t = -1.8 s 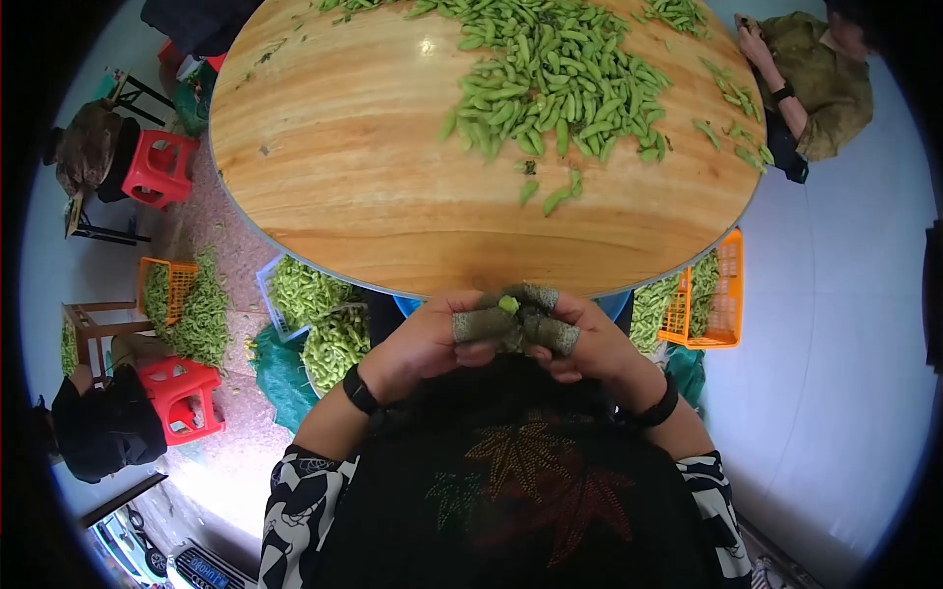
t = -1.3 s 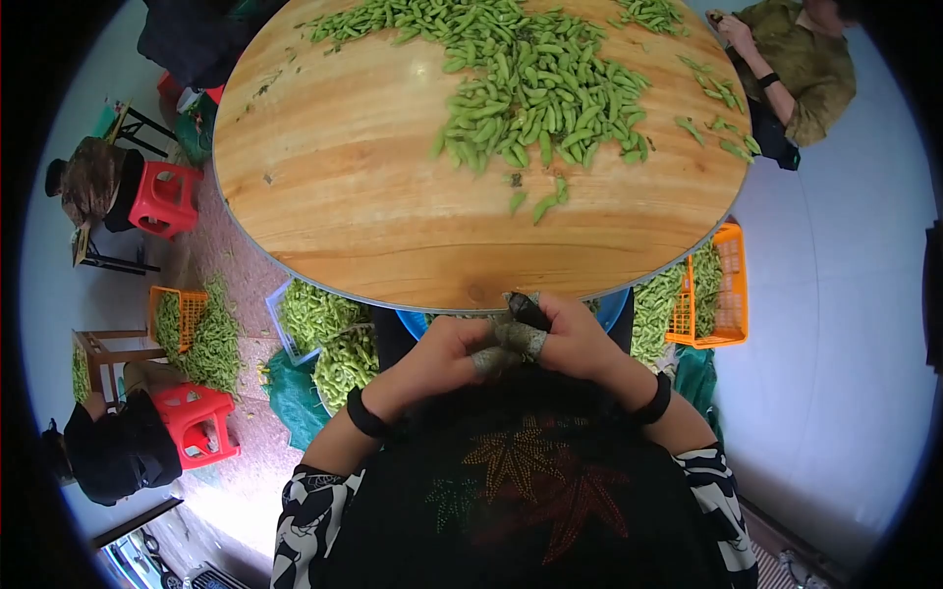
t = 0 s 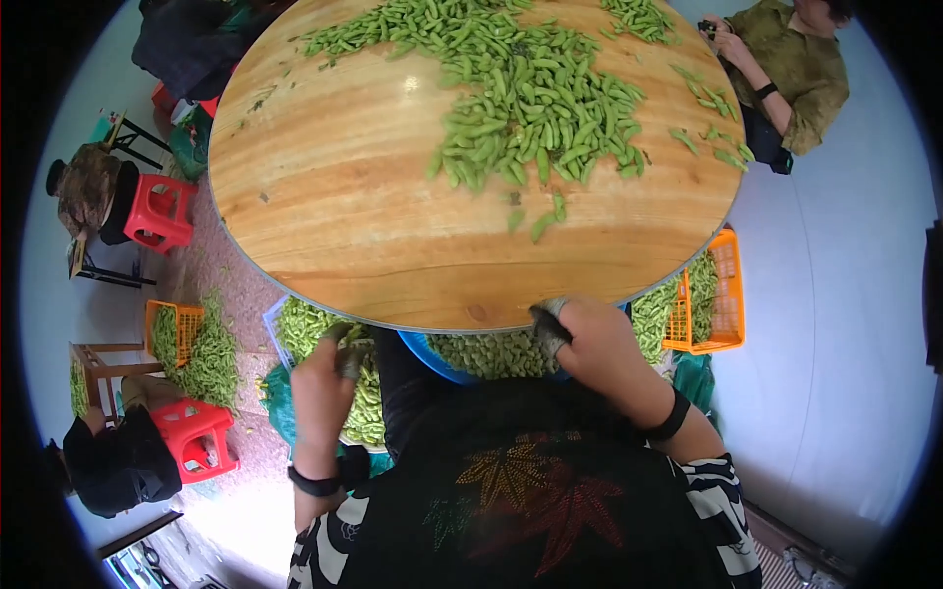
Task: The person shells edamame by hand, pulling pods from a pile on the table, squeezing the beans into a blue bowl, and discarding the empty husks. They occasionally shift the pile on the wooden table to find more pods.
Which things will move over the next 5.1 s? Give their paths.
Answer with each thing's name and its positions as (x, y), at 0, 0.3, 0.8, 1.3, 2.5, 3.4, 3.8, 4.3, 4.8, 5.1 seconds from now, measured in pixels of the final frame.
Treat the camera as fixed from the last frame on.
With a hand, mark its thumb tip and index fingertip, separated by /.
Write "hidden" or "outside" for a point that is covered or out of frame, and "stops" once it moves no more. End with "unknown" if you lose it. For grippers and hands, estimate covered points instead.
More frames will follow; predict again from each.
small black shelling blade: (550, 322) (519, 210) (563, 277) (563, 288) (532, 332) (544, 349) (541, 357) (575, 201) (559, 310) (550, 308)
green edamame pod: (516, 219) (512, 221) (543, 287) (527, 303) (507, 330) (515, 339) (517, 363) hidden hidden hidden
green edamame pod: (558, 206) (558, 206) (558, 206) (558, 206) (558, 206) (558, 206) (558, 206) (560, 204) (534, 306) (507, 281)
small pod scrap: (513, 197) (514, 205) (516, 219) hidden hidden hidden hidden hidden hidden hidden
left hand: (359, 354)/(348, 335) (383, 292)/(378, 277) (501, 219)/(506, 210) (306, 312)/(303, 302) (498, 347)/(494, 338) (502, 365)/(507, 365) (493, 381)/(500, 374) (314, 334)/(298, 331) (526, 308)/(519, 303) (498, 293)/(505, 299)
right hand: (546, 333)/(552, 317) (520, 228)/(531, 211) (554, 297)/(561, 275) (534, 307)/(538, 287) (526, 353)/(504, 316) (534, 368)/(518, 341) (529, 369)/(529, 345) (565, 211)/(582, 202) (548, 324)/(549, 284) (543, 328)/(525, 283)

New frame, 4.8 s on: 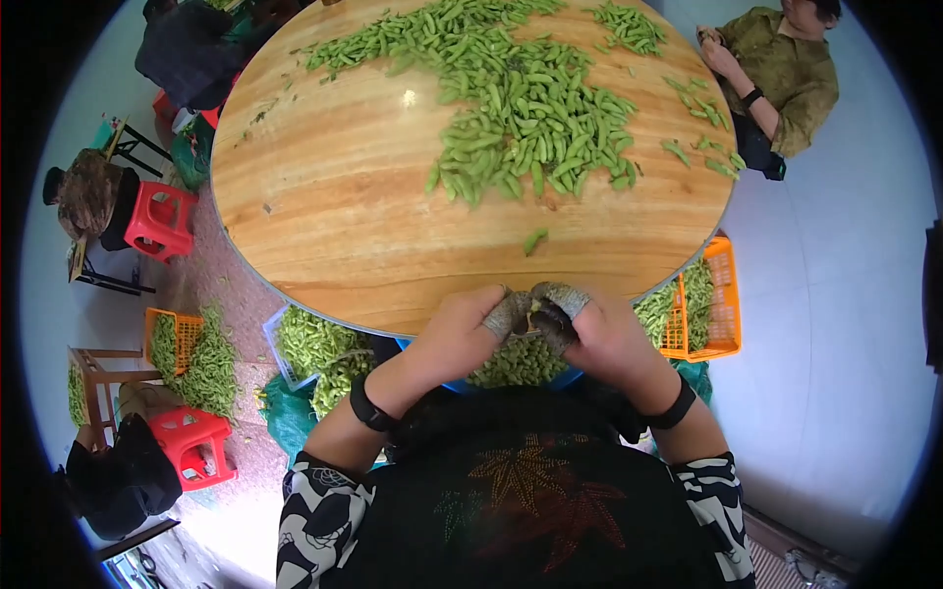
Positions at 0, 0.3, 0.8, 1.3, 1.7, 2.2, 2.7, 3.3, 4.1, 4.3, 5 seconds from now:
small black shelling blade: (553, 317) (544, 315) (539, 316) (537, 338) (542, 335) (527, 359) (529, 363) (555, 334) (563, 337) (555, 336) (533, 351)
green edamame pod: (529, 314) (503, 289) (509, 309) (510, 337) (519, 333) (503, 363) (502, 368) (402, 344) hidden hidden hidden
green edamame pod: (535, 240) (535, 240) (535, 240) (535, 240) (535, 240) (535, 240) (535, 240) (535, 240) (525, 354) (520, 366) (510, 348)
left hand: (520, 316)/(514, 311) (493, 301)/(501, 307) (501, 326)/(495, 311) (515, 344)/(518, 337) (513, 351)/(508, 355) (491, 383)/(496, 387) (491, 385)/(489, 373) (397, 356)/(402, 363) (517, 381)/(524, 361) (525, 374)/(531, 357) (503, 360)/(497, 346)
right hand: (541, 330)/(542, 292) (537, 335)/(519, 292) (528, 331)/(504, 304) (531, 357)/(507, 335) (536, 355)/(513, 335) (516, 376)/(532, 360) (519, 375)/(528, 358) (540, 347)/(546, 325) (541, 360)/(543, 342) (534, 352)/(536, 337) (526, 367)/(508, 347)

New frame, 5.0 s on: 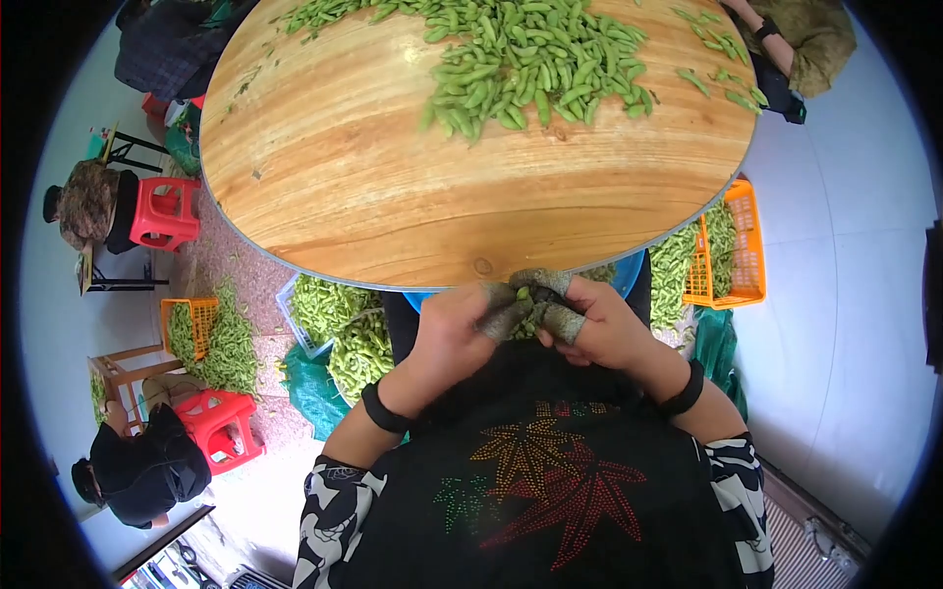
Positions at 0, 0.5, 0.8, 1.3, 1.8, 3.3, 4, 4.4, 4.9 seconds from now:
small black shelling blade: (548, 296) (553, 311) (558, 312) (557, 317) (557, 304) (619, 146) (552, 260) (542, 270) (535, 266)
green edamame pod: (523, 294) (518, 303) (529, 311) (522, 309) (526, 320) hidden hidden hidden hidden
green edamame pod: hidden hidden hidden hidden hidden (588, 136) (509, 246) (507, 254) (508, 261)
left hand: (515, 308)/(508, 293) (525, 317)/(531, 306) (523, 310)/(536, 310) (531, 322)/(535, 321) (523, 337)/(528, 344) (300, 311)/(275, 275) (499, 261)/(508, 264) (503, 277)/(502, 264) (504, 285)/(503, 280)
right hand: (541, 316)/(520, 293) (544, 331)/(520, 295) (552, 332)/(530, 297) (548, 333)/(529, 301) (539, 318)/(539, 302) (595, 157)/(605, 140) (542, 293)/(532, 248) (536, 290)/(519, 262) (532, 288)/(506, 262)

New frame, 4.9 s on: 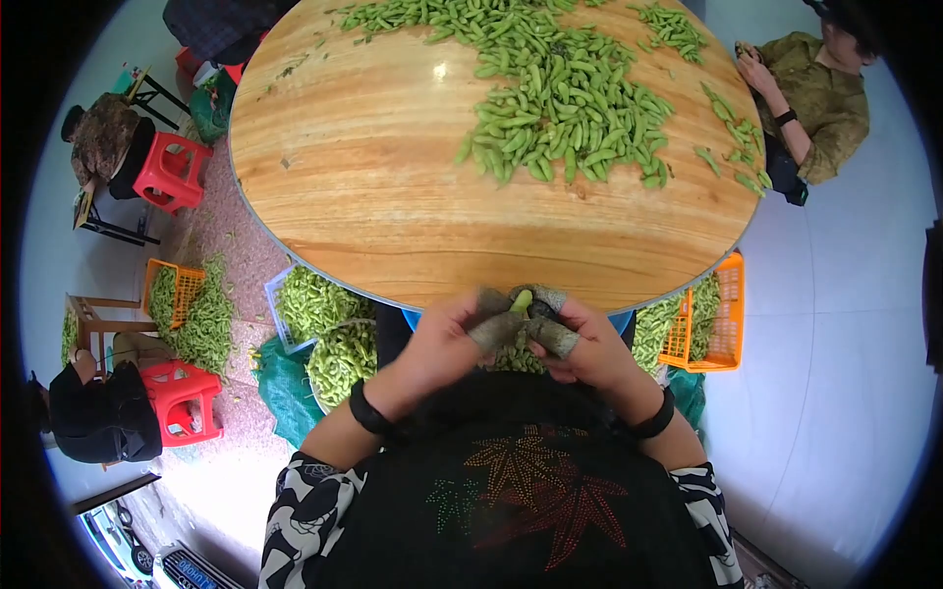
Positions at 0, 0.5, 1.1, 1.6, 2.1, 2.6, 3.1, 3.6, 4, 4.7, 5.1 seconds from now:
small black shelling blade: (544, 311) (546, 337) (546, 351) (527, 346) (532, 355) (617, 163) (602, 184) (595, 249) (579, 275) (566, 302) (564, 317)
green edamame pod: (520, 302) (519, 330) (514, 350) (507, 353) (514, 348) hidden hidden hidden hidden hidden hidden
green edamame pod: hidden hidden hidden hidden hidden hidden (584, 187) (556, 238) (552, 257) (546, 294) (545, 302)
left hand: (513, 323)/(511, 318) (519, 343)/(519, 334) (486, 363)/(502, 369) (497, 362)/(515, 358) (500, 354)/(515, 350) (333, 326)/(312, 289) (525, 255)/(530, 218) (526, 263)/(541, 243) (534, 283)/(545, 272) (538, 315)/(537, 319) (531, 315)/(532, 321)
right hand: (539, 329)/(518, 303) (539, 359)/(516, 337) (536, 365)/(546, 349) (522, 366)/(535, 351) (532, 371)/(531, 346) (608, 171)/(615, 157) (589, 192)/(604, 178) (572, 266)/(577, 240) (569, 291)/(556, 263) (566, 320)/(541, 291) (557, 340)/(544, 306)

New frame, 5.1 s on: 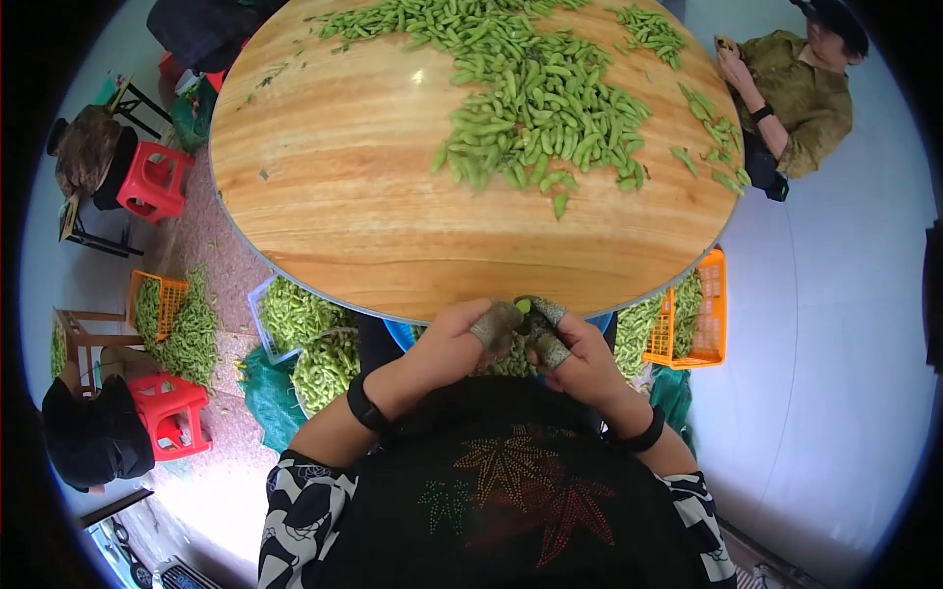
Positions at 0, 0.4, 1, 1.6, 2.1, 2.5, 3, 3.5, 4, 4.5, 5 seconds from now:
small black shelling blade: (541, 322) (540, 324) (528, 332) (523, 368) (582, 189) (569, 267) (533, 315) (522, 326) (521, 336) (534, 319) (577, 204)
green edamame pod: (522, 308) (512, 339) (506, 341) (351, 328) hidden hidden hidden hidden hidden hidden hidden
green edamame pod: (558, 205) (558, 205) (558, 205) (558, 205) (562, 196) (530, 290) (505, 291) (500, 318) (498, 322) (511, 324) (297, 300)
left hand: (508, 322)/(509, 327) (495, 346)/(503, 363) (484, 352)/(498, 343) (354, 339)/(348, 333) (386, 287)/(378, 268) (512, 298)/(514, 283) (496, 306)/(504, 308) (488, 329)/(486, 341) (476, 338)/(475, 330) (491, 345)/(497, 344) (303, 311)/(301, 288)
right hand: (535, 345)/(520, 312) (515, 350)/(512, 327) (512, 356)/(519, 321) (528, 374)/(524, 357) (560, 200)/(582, 198) (543, 283)/(549, 283) (528, 337)/(516, 290) (521, 345)/(497, 321) (512, 350)/(503, 313) (528, 339)/(534, 319) (556, 216)/(569, 208)

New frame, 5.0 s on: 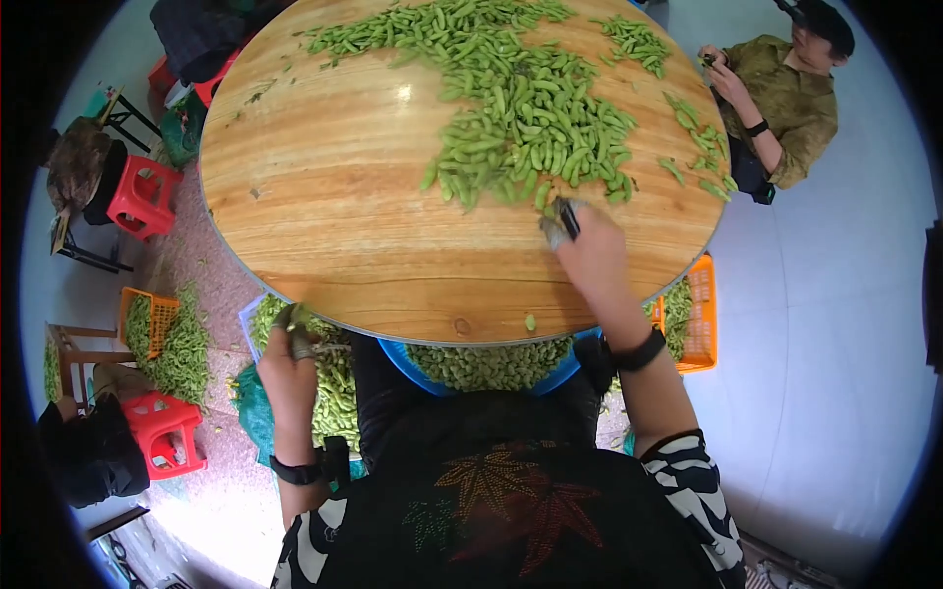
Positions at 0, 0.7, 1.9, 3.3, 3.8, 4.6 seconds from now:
small black shelling blade: (567, 219) (653, 308) (545, 329) (522, 319) (517, 322) (538, 310)
green edamame pod: (547, 215) (638, 312) (514, 316) (497, 335) (500, 333) hidden
green edamame pod: (541, 196) (541, 196) (541, 196) (541, 196) (541, 196) (504, 315)
left hand: (298, 332)/(295, 309) (501, 342)/(516, 321) (505, 336)/(509, 331) (497, 334)/(498, 345) (497, 341)/(485, 330) (423, 320)/(427, 303)
right hand: (548, 232)/(560, 223) (640, 312)/(652, 298) (539, 346)/(523, 307) (509, 344)/(507, 320) (515, 345)/(522, 317) (519, 333)/(517, 308)

